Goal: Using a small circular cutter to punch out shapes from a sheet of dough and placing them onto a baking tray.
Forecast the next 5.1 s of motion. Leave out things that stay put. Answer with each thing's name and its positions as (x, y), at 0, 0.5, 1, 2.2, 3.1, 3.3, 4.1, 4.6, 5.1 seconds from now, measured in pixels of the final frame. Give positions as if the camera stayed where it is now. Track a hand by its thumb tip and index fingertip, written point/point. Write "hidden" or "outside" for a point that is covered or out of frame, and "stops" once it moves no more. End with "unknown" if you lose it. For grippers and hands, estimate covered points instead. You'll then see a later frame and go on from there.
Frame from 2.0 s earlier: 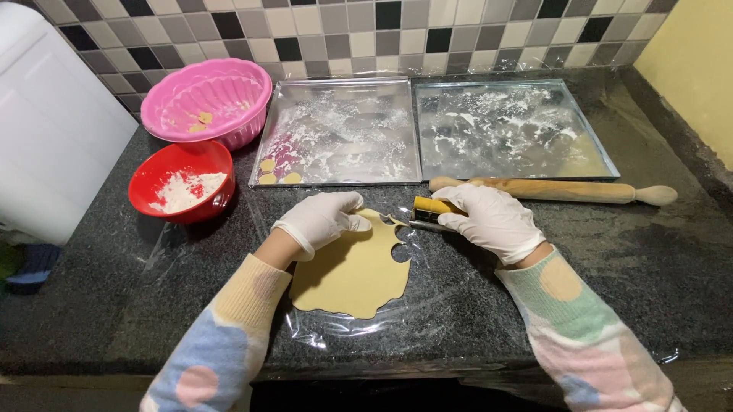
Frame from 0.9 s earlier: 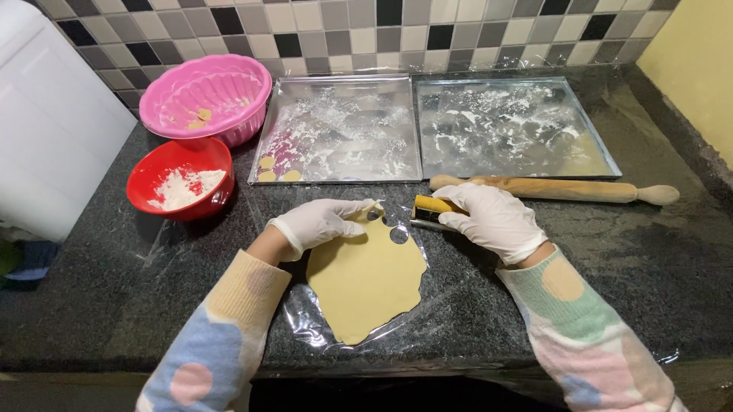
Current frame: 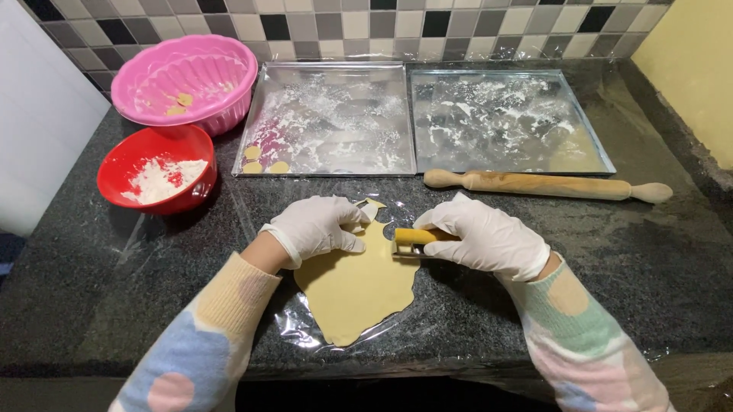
yellow and black dough cutter: (433, 244) (433, 244) (433, 244) (436, 245) (433, 245) (433, 247) (434, 246) (459, 217) (469, 210)
left hand: (360, 250)/(360, 230) (360, 253)/(354, 233) (363, 252)/(353, 234) (365, 255)/(346, 237) (362, 256)/(347, 238) (364, 255)/(347, 236) stops
right hand: (417, 255)/(411, 229) (420, 253)/(412, 227) (418, 254)/(408, 228) (411, 230)/(407, 214) (415, 248)/(408, 239) (415, 246)/(407, 237) (404, 251)/(402, 240) (429, 210)/(414, 198) (396, 256)/(386, 237)

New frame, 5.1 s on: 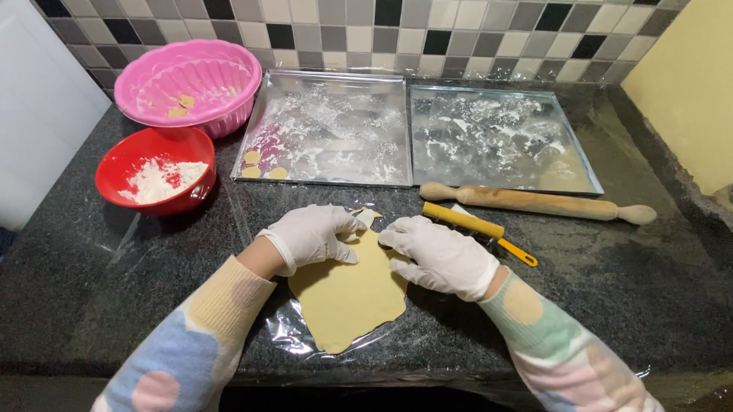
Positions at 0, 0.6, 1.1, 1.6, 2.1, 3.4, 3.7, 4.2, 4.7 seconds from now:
left hand: (355, 262)/(347, 242) (357, 265)/(348, 244) (357, 260)/(354, 240) (381, 264)/(370, 248) (380, 263)/(365, 248) (383, 263)/(370, 249) (393, 249)/(404, 243) (390, 258)/(387, 245) (402, 268)/(398, 257)
right hand: (390, 266)/(381, 247) (378, 278)/(393, 260) (386, 259)/(393, 263) (377, 264)/(388, 265) (386, 264)/(387, 264) (406, 258)/(414, 258) (403, 260)/(411, 261) (401, 262)/(411, 263) (405, 257)/(413, 259)

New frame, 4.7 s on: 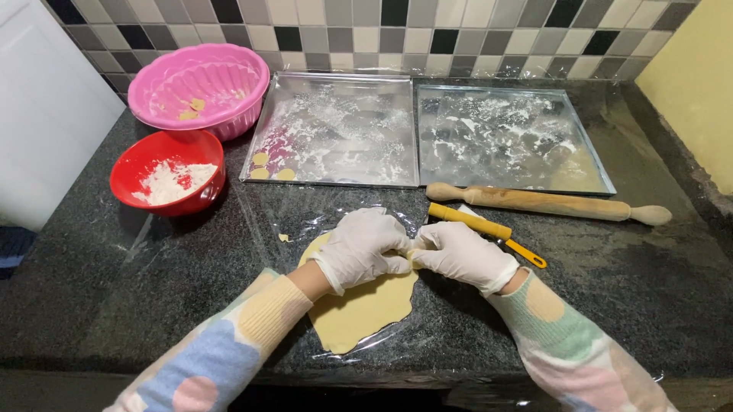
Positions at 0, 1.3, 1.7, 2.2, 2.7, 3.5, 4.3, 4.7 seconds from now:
small dough round: (413, 253) (417, 258) (431, 236) (402, 229) (401, 235) (405, 240) stops
left hand: (409, 268)/(405, 257) (409, 267)/(405, 259) (405, 267)/(408, 257) (422, 243)/(420, 237) (408, 244)/(407, 238) (409, 254)/(402, 248) (411, 253)/(407, 245) (412, 250)/(408, 244)
right hand: (412, 257)/(420, 260) (420, 268)/(426, 268) (431, 242)/(432, 239) (397, 227)/(386, 224) (403, 238)/(400, 227) (411, 232)/(402, 215) (398, 246)/(399, 239) (407, 236)/(403, 237)

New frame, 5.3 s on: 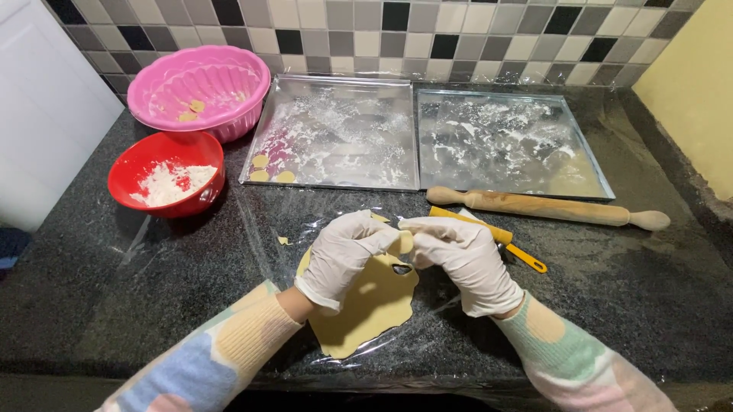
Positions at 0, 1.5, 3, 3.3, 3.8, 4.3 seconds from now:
left hand: (401, 234)/(403, 234) (413, 251)/(410, 235) (410, 241)/(404, 242) (405, 241)/(401, 242) (432, 258)/(426, 248) (410, 252)/(401, 253)
right hand: (407, 239)/(406, 226) (401, 240)/(406, 225) (403, 248)/(404, 232) (393, 253)/(397, 235) (400, 248)/(403, 232) (403, 240)/(401, 227)

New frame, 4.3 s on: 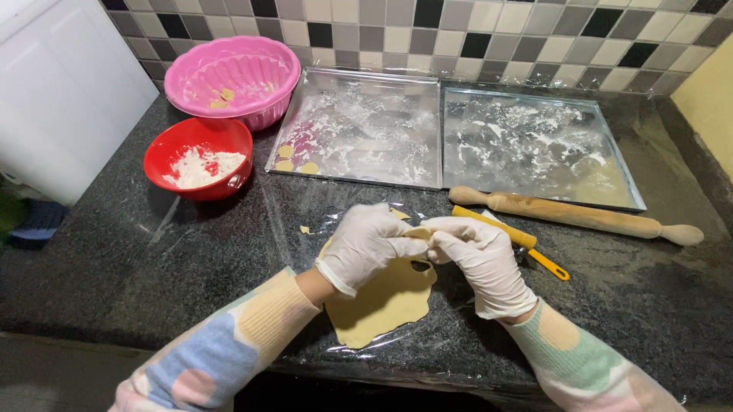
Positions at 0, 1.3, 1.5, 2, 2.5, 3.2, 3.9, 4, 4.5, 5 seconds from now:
yellow and black dough cutter: (494, 227) (485, 229) (484, 230) (484, 225) (483, 220) (453, 280) stops
small dough round: (418, 233) (320, 161) (308, 153) stops
left hand: (430, 249)/(422, 249) (338, 164)/(333, 173) (389, 230)/(384, 226) (392, 260)/(402, 237) (394, 266)/(398, 240) stops
right hand: (425, 236)/(423, 224) (482, 203)/(486, 188) (457, 221)/(447, 215) (443, 223)/(431, 201) (474, 224)/(477, 205) (441, 293)/(430, 264) (444, 295)/(434, 266) (445, 292)/(433, 265) (446, 296)/(433, 268) (429, 290)/(436, 278)

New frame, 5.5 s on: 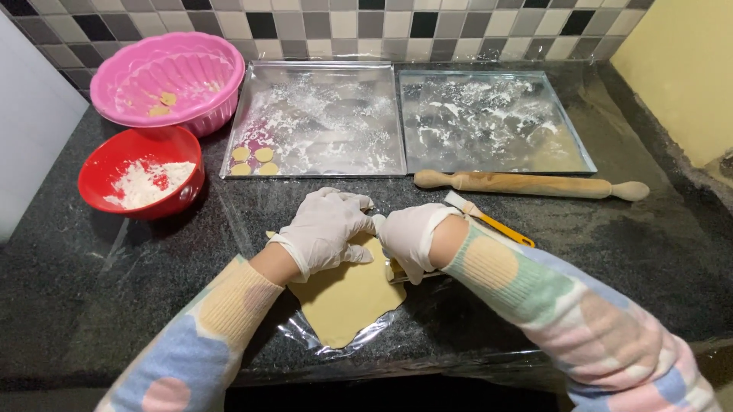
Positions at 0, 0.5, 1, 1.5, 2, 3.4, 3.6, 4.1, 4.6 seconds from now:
yellow and black dough cutter: (426, 267) (427, 266) (429, 268) (447, 248) hidden (471, 227) stops
small dough round: hidden hidden hidden (394, 273) (394, 273) (391, 267) (391, 263) (393, 248) (395, 246)
left hand: (368, 261)/(374, 234) (369, 262)/(371, 235) (371, 267)/(380, 238) (370, 269)/(380, 238) (371, 266)/(384, 235) (385, 244)/(373, 244) (380, 272)/(376, 256) (399, 261)/(382, 252) (395, 258)/(381, 250)
right hand: (414, 278)/(400, 252) (417, 284)/(402, 254) (406, 283)/(416, 267) (419, 256)/(429, 264) (402, 235)/(402, 225) (390, 269)/(372, 251) (392, 265)/(376, 247) (395, 263)/(387, 251) (388, 259)/(391, 257)

